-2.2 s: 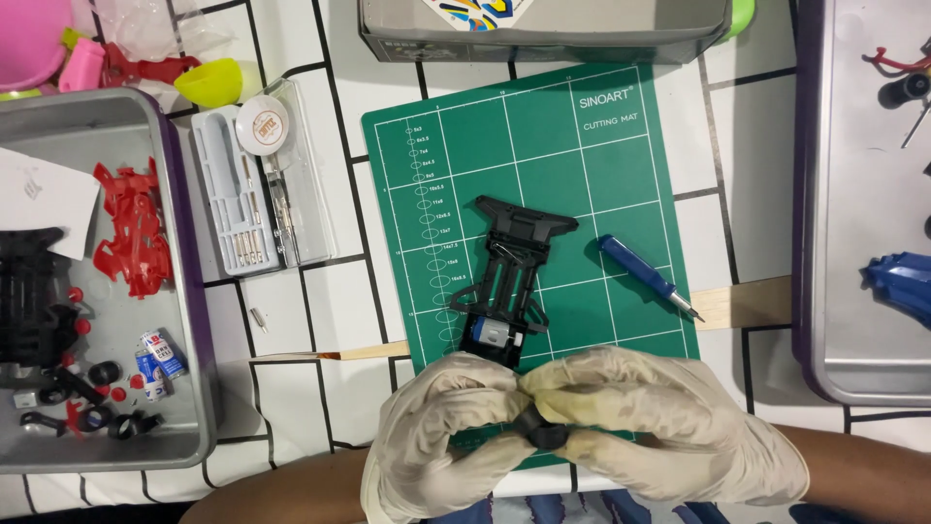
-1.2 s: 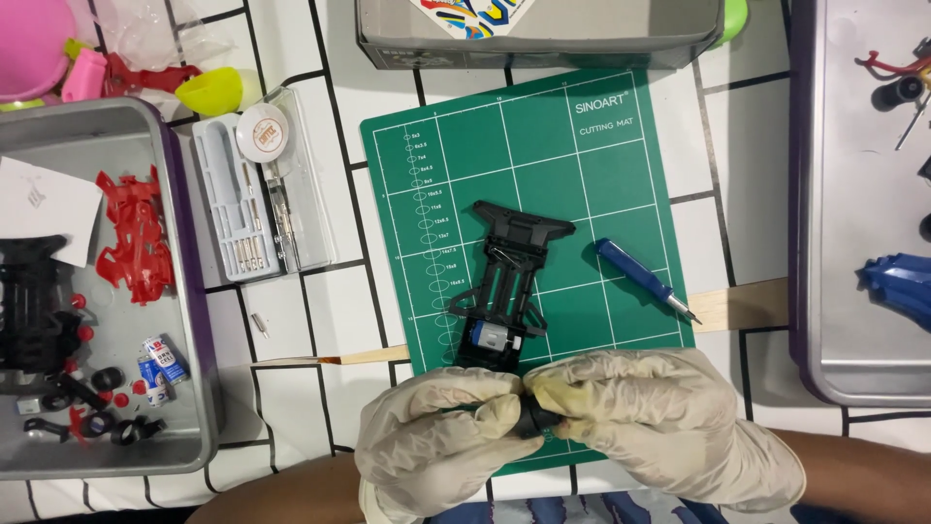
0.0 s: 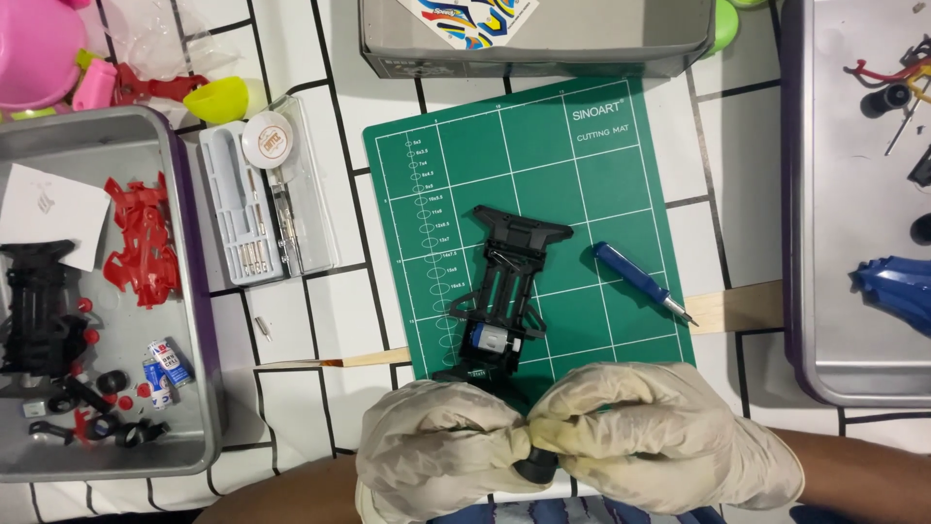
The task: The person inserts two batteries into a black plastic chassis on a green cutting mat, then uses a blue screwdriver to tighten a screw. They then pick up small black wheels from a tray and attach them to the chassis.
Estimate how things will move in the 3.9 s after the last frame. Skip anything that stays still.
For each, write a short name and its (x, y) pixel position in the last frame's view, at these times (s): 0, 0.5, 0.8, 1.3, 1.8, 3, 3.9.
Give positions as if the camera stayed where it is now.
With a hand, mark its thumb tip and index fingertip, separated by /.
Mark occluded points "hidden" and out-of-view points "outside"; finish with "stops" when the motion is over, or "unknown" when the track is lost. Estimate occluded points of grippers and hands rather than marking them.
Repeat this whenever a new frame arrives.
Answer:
small black wheel: (535, 461) (545, 443) (544, 448) (543, 441) (549, 448) (894, 108) (894, 108)
left hand: (492, 450)/(503, 415) (527, 447)/(514, 403) (546, 465)/(520, 417) (550, 457)/(523, 424) (542, 457)/(503, 392) (538, 466)/(539, 395) (535, 448)/(540, 399)
right hand: (563, 459)/(552, 429) (561, 462)/(560, 400) (567, 464)/(543, 412) (562, 455)/(545, 418) (576, 469)/(582, 429) outside outside

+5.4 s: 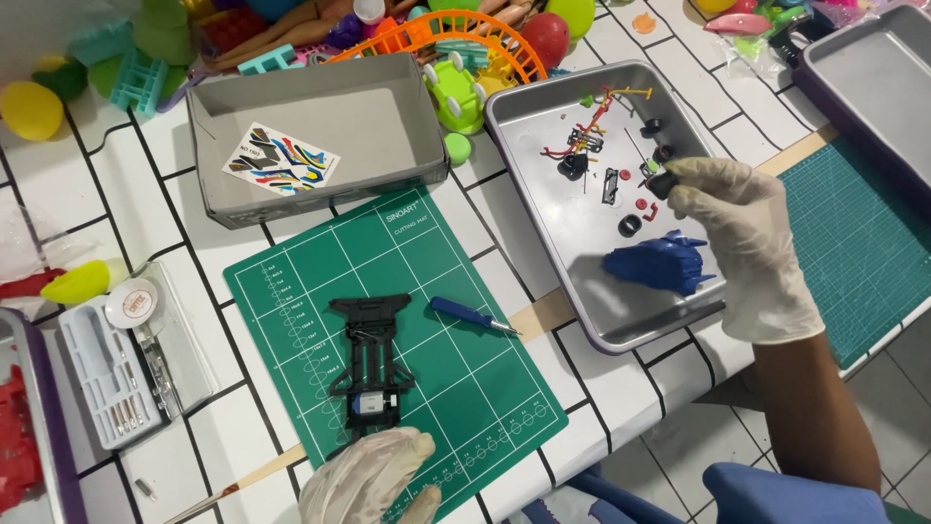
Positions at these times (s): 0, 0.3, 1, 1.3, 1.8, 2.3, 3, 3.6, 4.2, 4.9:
small black wheel: (662, 185) (528, 329) (388, 421) (401, 435) (404, 457) (406, 464) (414, 461) (482, 357) (597, 194) (597, 194)
left hand: (438, 489)/(427, 435) (438, 462)/(434, 449) (395, 437)/(343, 414) (409, 455)/(385, 425) (403, 461)/(365, 427) (401, 467)/(365, 435) (407, 474)/(393, 445) (404, 483)/(323, 408) (419, 501)/(416, 437) (411, 485)/(409, 433)
right hand: (668, 200)/(674, 171) (542, 340)/(540, 312) (397, 430)/(386, 400) (406, 441)/(393, 409) (416, 477)/(392, 416) (414, 477)/(386, 422) (406, 454)/(385, 430) (493, 345)/(489, 324) (675, 172)/(662, 139) (655, 136)/(648, 118)

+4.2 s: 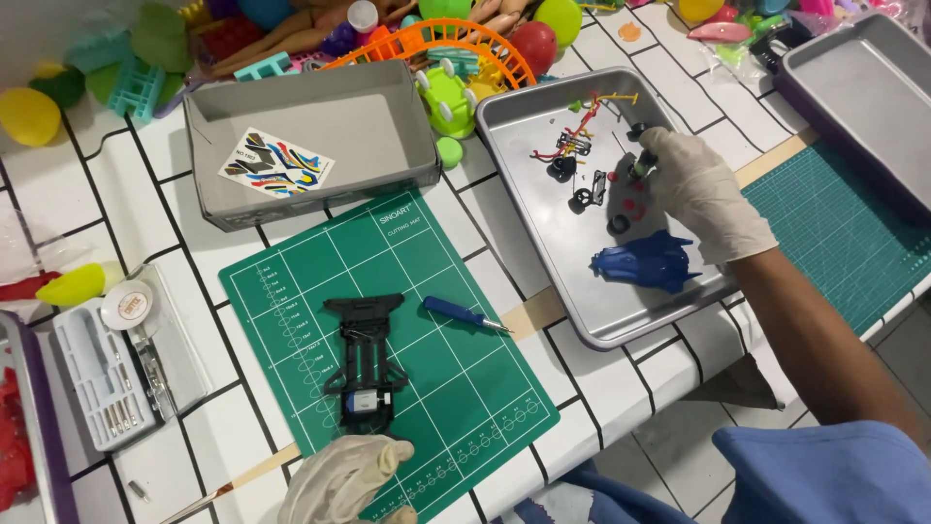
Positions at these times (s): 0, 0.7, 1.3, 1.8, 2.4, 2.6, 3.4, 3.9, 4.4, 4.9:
small black wheel: (636, 131) hidden hidden hidden (582, 242) (435, 381) (382, 392) (377, 398) (394, 400) (391, 405)
left hand: (409, 500)/(406, 438) (400, 483)/(398, 432) (392, 486)/(396, 434) (394, 485)/(398, 434) (402, 467)/(378, 435) (418, 436)/(374, 385) (386, 412)/(355, 379) (391, 411)/(350, 406) (388, 411)/(369, 412) (387, 418)/(353, 371)
right hand: (657, 176)/(643, 144) (637, 142)/(630, 124) (644, 139)/(614, 101) (643, 135)/(604, 90) (577, 264)/(602, 163) (439, 397)/(424, 319) (388, 398)/(381, 370) (383, 403)/(365, 373) (388, 413)/(373, 371) (393, 406)/(376, 379)

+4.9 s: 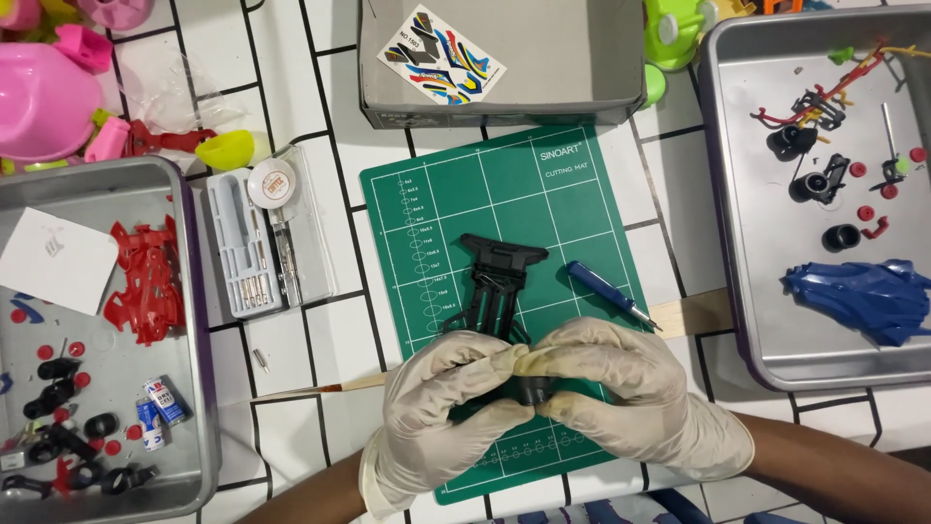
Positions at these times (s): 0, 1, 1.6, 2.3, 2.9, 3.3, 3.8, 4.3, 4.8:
small black wheel: (534, 387) (525, 386) (529, 388) (812, 258) hidden hidden hidden hidden hidden
small black wheel: (801, 138) (801, 138) (801, 138) (801, 138) (801, 138) (788, 136) (792, 125) (876, 106) (646, 388)
left hand: (532, 404)/(515, 347) (521, 398)/(504, 368) (525, 397)/(511, 376) (541, 443)/(547, 375) (552, 441)/(572, 386) (552, 430)/(577, 395) (543, 433)/(569, 404) (542, 432)/(564, 397) (543, 405)/(522, 358)
right hand: (549, 400)/(535, 362) (536, 400)/(528, 363) (541, 403)/(541, 371) (796, 278)/(823, 219) (888, 221)/(892, 179) (807, 150)/(793, 128) (813, 143)/(788, 116) (874, 132)/(883, 91) (700, 423)/(657, 363)

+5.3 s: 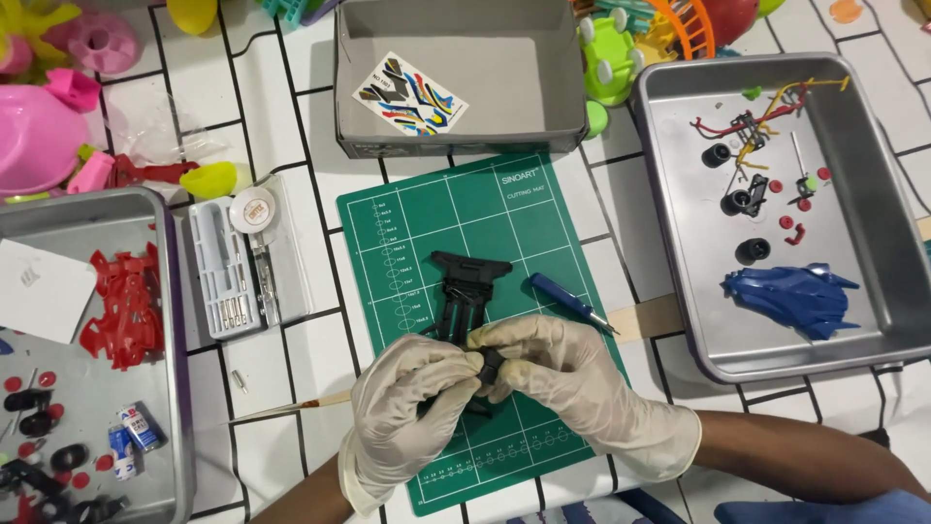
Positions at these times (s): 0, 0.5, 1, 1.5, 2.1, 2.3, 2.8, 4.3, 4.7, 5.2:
small black wheel: (490, 365) (488, 374) (492, 391) (498, 411) (499, 376) (637, 283) (714, 261) stops
thin metal shaft with small gear: (800, 167) (800, 167) (800, 167) (800, 167) (800, 167) (800, 167) hidden (795, 180) (779, 179) (528, 319)
left hand: (482, 373)/(469, 362) (478, 379)/(460, 365) (488, 395)/(464, 356) (505, 424)/(497, 423) (479, 392)/(427, 325) (427, 362)/(371, 281) (427, 325)/(417, 276) (448, 312)/(441, 285) (448, 310)/(466, 292) (462, 312)/(456, 279)
right hand: (506, 372)/(486, 342) (496, 398)/(492, 341) (503, 395)/(497, 353) (513, 408)/(497, 369) (511, 379)/(527, 350) (634, 299)/(645, 276) (817, 236)/(769, 207) (813, 194)/(800, 170) (824, 193)/(784, 193) (532, 330)/(528, 310)

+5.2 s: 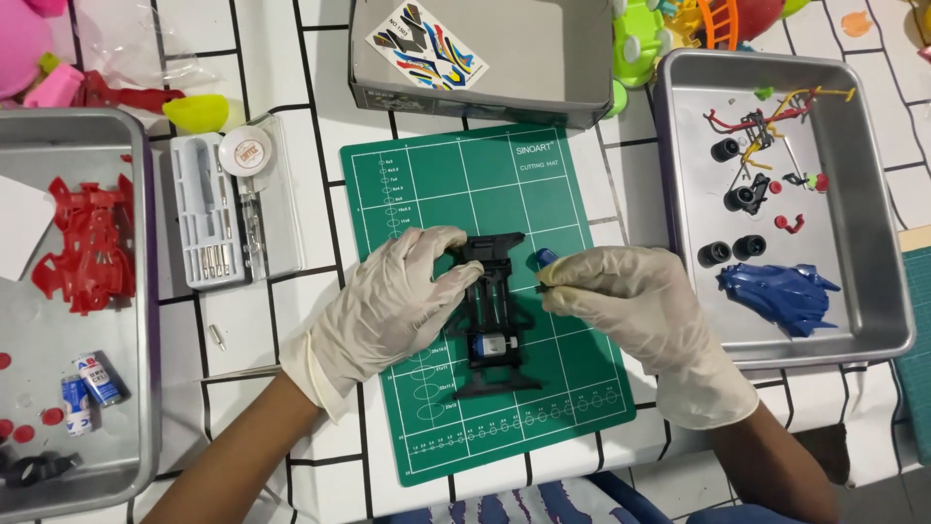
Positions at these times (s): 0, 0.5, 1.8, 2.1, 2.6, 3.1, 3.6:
black plastic chassis: (490, 313) (490, 313) (469, 321) (467, 317) stops
thin metal shaft with small gear: (544, 288) (494, 272) (483, 283) (493, 287) (513, 297) (532, 300) hidden
left hand: (472, 279)/(468, 244) (469, 281)/(462, 240) (469, 293)/(464, 243) (469, 293)/(463, 245) (469, 299)/(466, 248) (468, 300)/(466, 248) (465, 291)/(455, 251)
right hand: (547, 300)/(545, 279) (505, 277)/(495, 270) (518, 297)/(503, 277) (525, 324)/(507, 291) (565, 335)/(549, 308) (599, 323)/(584, 308) (516, 287)/(512, 264)

